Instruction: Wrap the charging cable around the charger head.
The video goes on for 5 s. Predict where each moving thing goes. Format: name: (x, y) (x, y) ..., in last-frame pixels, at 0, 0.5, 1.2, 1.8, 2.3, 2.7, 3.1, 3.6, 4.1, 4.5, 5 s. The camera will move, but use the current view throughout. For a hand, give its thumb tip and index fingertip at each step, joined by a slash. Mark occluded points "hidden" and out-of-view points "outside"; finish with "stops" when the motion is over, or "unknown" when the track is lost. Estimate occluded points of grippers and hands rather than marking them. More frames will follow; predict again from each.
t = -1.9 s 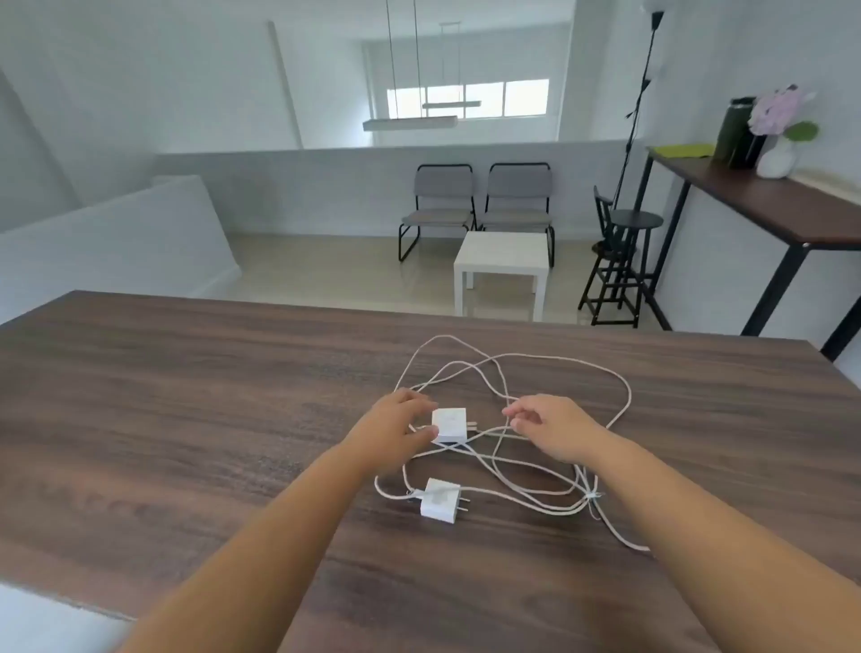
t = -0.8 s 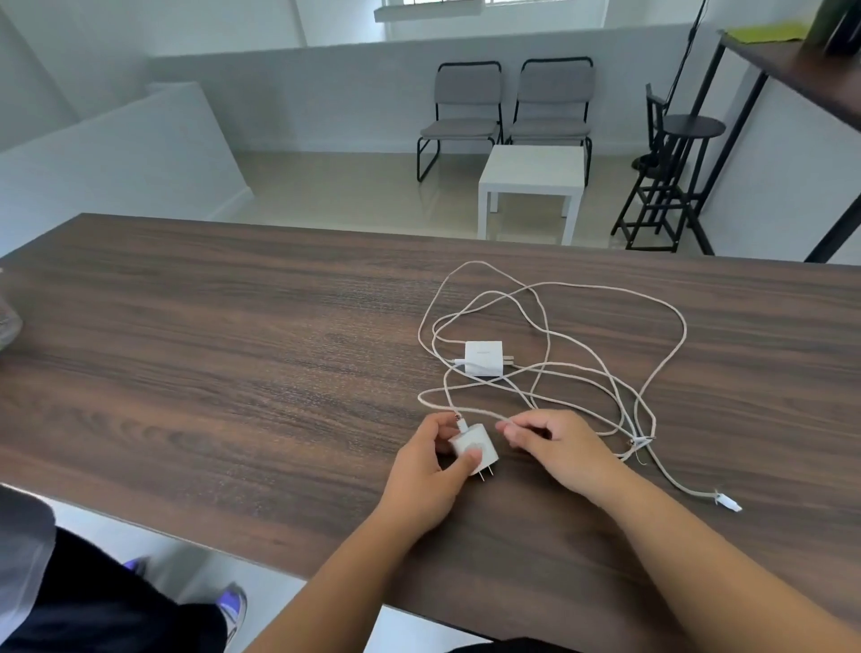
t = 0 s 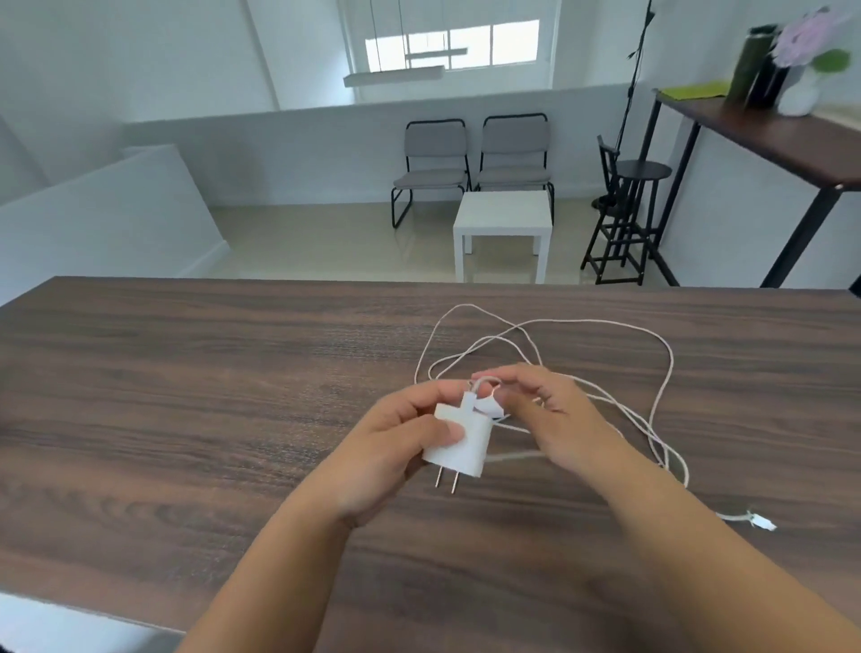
white charger with cable: (460, 439) (452, 256) (497, 334) (506, 309) (496, 303) (495, 307) (508, 342) (515, 379) (513, 406) (505, 366) (470, 317)
left hand: (464, 441)/(495, 397) (453, 253)/(435, 226) (491, 332)/(507, 290) (508, 311)/(505, 278) (487, 305)/(484, 282) (489, 311)/(481, 285) (516, 348)/(504, 314) (513, 388)/(516, 336) (505, 411)/(514, 353) (503, 369)/(500, 315) (471, 321)/(459, 293)
right hand: (493, 393)/(471, 377) (494, 329)/(465, 292) (534, 279)/(535, 292) (520, 316)/(497, 339) (506, 361)/(501, 371) (513, 359)/(518, 377) (528, 347)/(559, 369) (511, 331)/(547, 326) (518, 346)/(540, 347) (517, 338)/(527, 367) (507, 370)/(511, 390)

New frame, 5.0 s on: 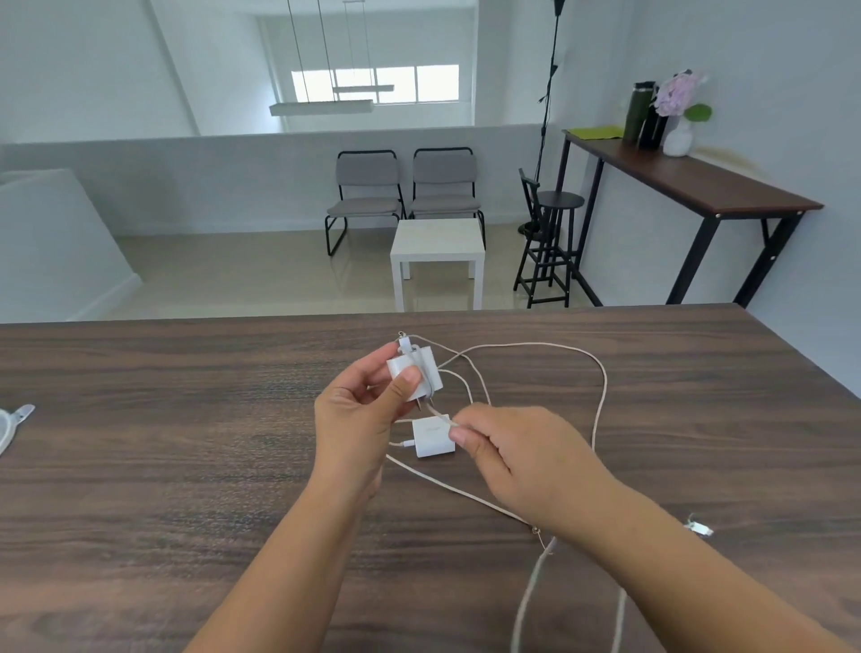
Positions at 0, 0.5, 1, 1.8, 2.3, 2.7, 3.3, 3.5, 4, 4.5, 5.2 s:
white charger with cable: (416, 373) (445, 405) (465, 447) (418, 389) (411, 396) (455, 436) (431, 420) (431, 439) (438, 415) (425, 384) (448, 428)
left hand: (416, 377)/(402, 348) (446, 407)/(433, 378) (462, 455)/(452, 394) (410, 396)/(403, 368) (402, 400)/(395, 379) (454, 439)/(450, 401) (445, 439)/(424, 386) (444, 460)/(435, 422) (436, 443)/(434, 390) (431, 401)/(421, 358) (443, 442)/(448, 395)
right hand: (458, 429)/(463, 447) (455, 378)/(462, 394) (450, 382)/(482, 396) (453, 450)/(449, 467) (473, 436)/(468, 444) (457, 430)/(465, 434) (462, 429)/(482, 428) (474, 411)/(473, 410) (460, 410)/(442, 403) (445, 435)/(450, 460) (455, 382)/(440, 392)

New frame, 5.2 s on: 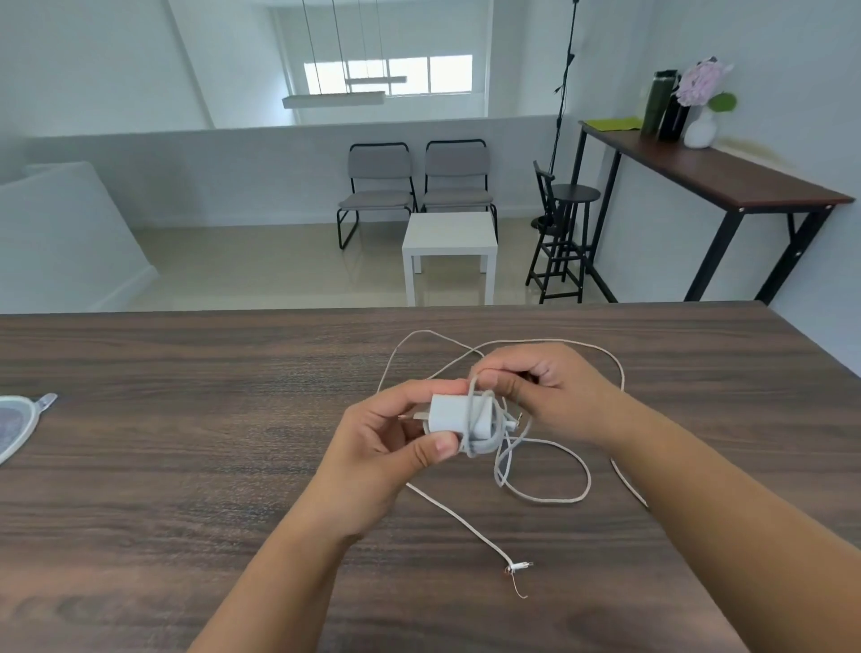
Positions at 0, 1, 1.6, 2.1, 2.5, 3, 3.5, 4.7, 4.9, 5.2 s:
white charger with cable: (467, 420) (448, 341) (412, 302) (403, 331) (443, 322) (463, 354) (506, 414) (499, 415) (514, 423) (513, 400)
left hand: (463, 435)/(466, 387) (439, 342)/(440, 325) (407, 306)/(401, 291) (399, 335)/(390, 322) (436, 329)/(429, 312) (464, 369)/(461, 335) (500, 426)/(509, 379) (493, 429)/(501, 391) (504, 433)/(508, 392) (508, 412)/(502, 371)
right hand: (474, 374)/(458, 384) (519, 410)/(503, 409) (537, 446)/(532, 488) (563, 434)/(553, 437) (478, 389)/(466, 356) (483, 392)/(487, 408) (514, 364)/(513, 371) (535, 372)/(527, 376) (521, 374)/(516, 384) (512, 392)/(492, 400)

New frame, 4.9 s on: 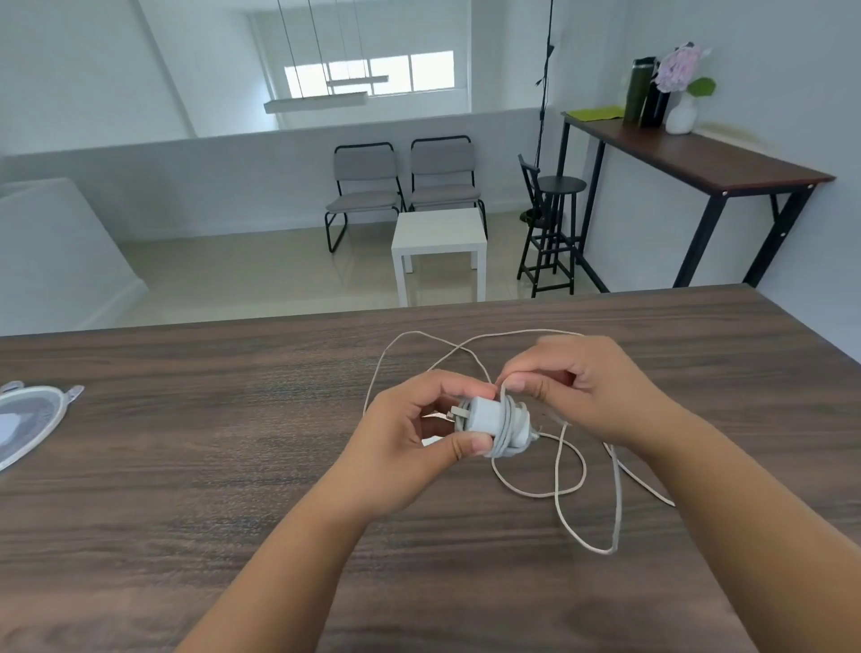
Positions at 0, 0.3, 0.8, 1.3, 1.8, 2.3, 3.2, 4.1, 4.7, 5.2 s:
white charger with cable: (498, 425) (495, 402) (483, 397) (445, 385) (476, 427) (482, 420) (463, 363) (482, 437) (488, 434) (480, 422)
left hand: (487, 436)/(490, 394) (489, 415)/(481, 374) (478, 409)/(462, 377) (451, 400)/(441, 372) (477, 442)/(474, 407) (469, 427)/(471, 389) (451, 358)/(448, 346) (474, 447)/(472, 406) (484, 435)/(479, 403) (464, 416)/(470, 389)
right hand: (502, 375)/(498, 385) (495, 393)/(476, 402) (489, 439)/(472, 434) (504, 436)/(483, 448) (505, 368)/(500, 384) (471, 390)/(486, 417) (466, 408)/(446, 416) (487, 387)/(506, 396) (485, 374)/(493, 397) (466, 368)/(477, 394)

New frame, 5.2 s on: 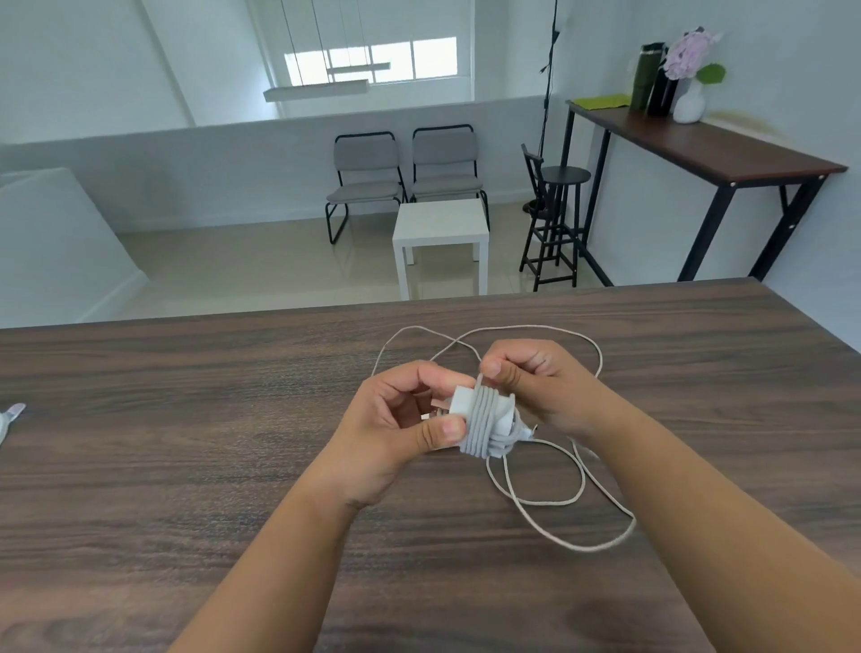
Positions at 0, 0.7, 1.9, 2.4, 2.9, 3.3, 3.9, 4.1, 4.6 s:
white charger with cable: (486, 421) (467, 358) (492, 416) (509, 431) (505, 392) (481, 378) (461, 383) (459, 402) (454, 404)
left hand: (469, 417)/(476, 387) (452, 362)/(448, 344) (487, 420)/(477, 392) (497, 438)/(497, 408) (492, 397)/(472, 361) (494, 395)/(477, 353) (453, 387)/(464, 357) (454, 406)/(464, 372) (447, 410)/(459, 370)
right hand: (472, 365)/(483, 392) (476, 415)/(481, 417) (499, 377)/(505, 386) (498, 375)/(512, 398) (529, 352)/(519, 374) (513, 373)/(506, 385) (493, 392)/(500, 419) (483, 409)/(496, 421) (488, 417)/(496, 435)

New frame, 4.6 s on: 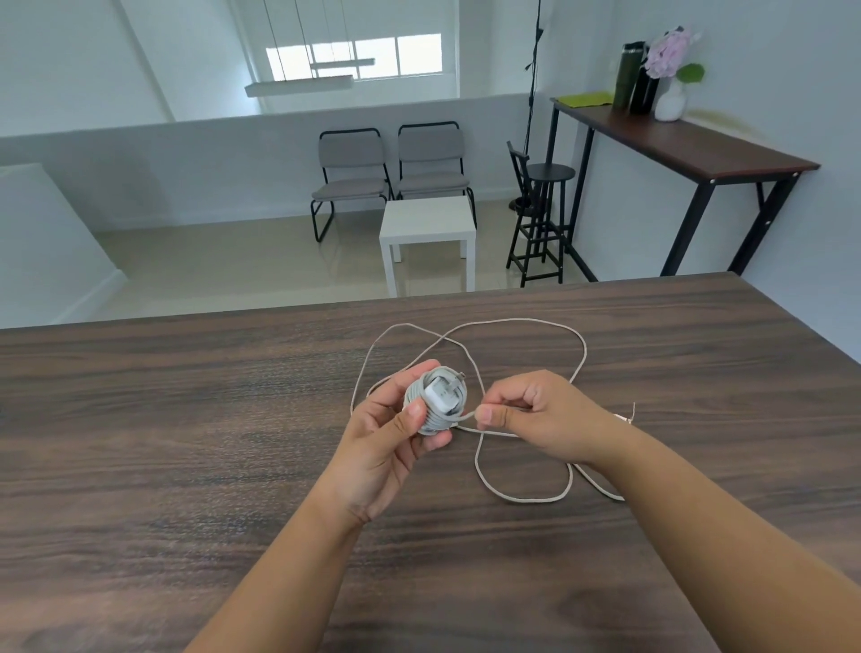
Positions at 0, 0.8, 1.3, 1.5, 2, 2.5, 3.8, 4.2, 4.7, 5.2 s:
white charger with cable: (437, 399) (460, 427) (438, 390) (437, 385) (443, 398) (435, 385) (438, 395) (466, 436) (446, 424) (460, 419)
left hand: (431, 404)/(442, 364) (471, 450)/(473, 398) (453, 404)/(438, 358) (445, 395)/(438, 354) (440, 404)/(455, 368) (437, 389)/(437, 361) (423, 387)/(455, 384) (463, 431)/(478, 416) (433, 426)/(463, 415) (473, 431)/(463, 388)
right hand: (471, 410)/(480, 428) (477, 391)/(488, 406) (479, 417)/(479, 426) (479, 417)/(480, 427) (478, 416)/(480, 434) (468, 439)/(471, 460) (478, 404)/(481, 429) (480, 422)/(491, 432) (462, 412)/(472, 417) (485, 379)/(480, 390)

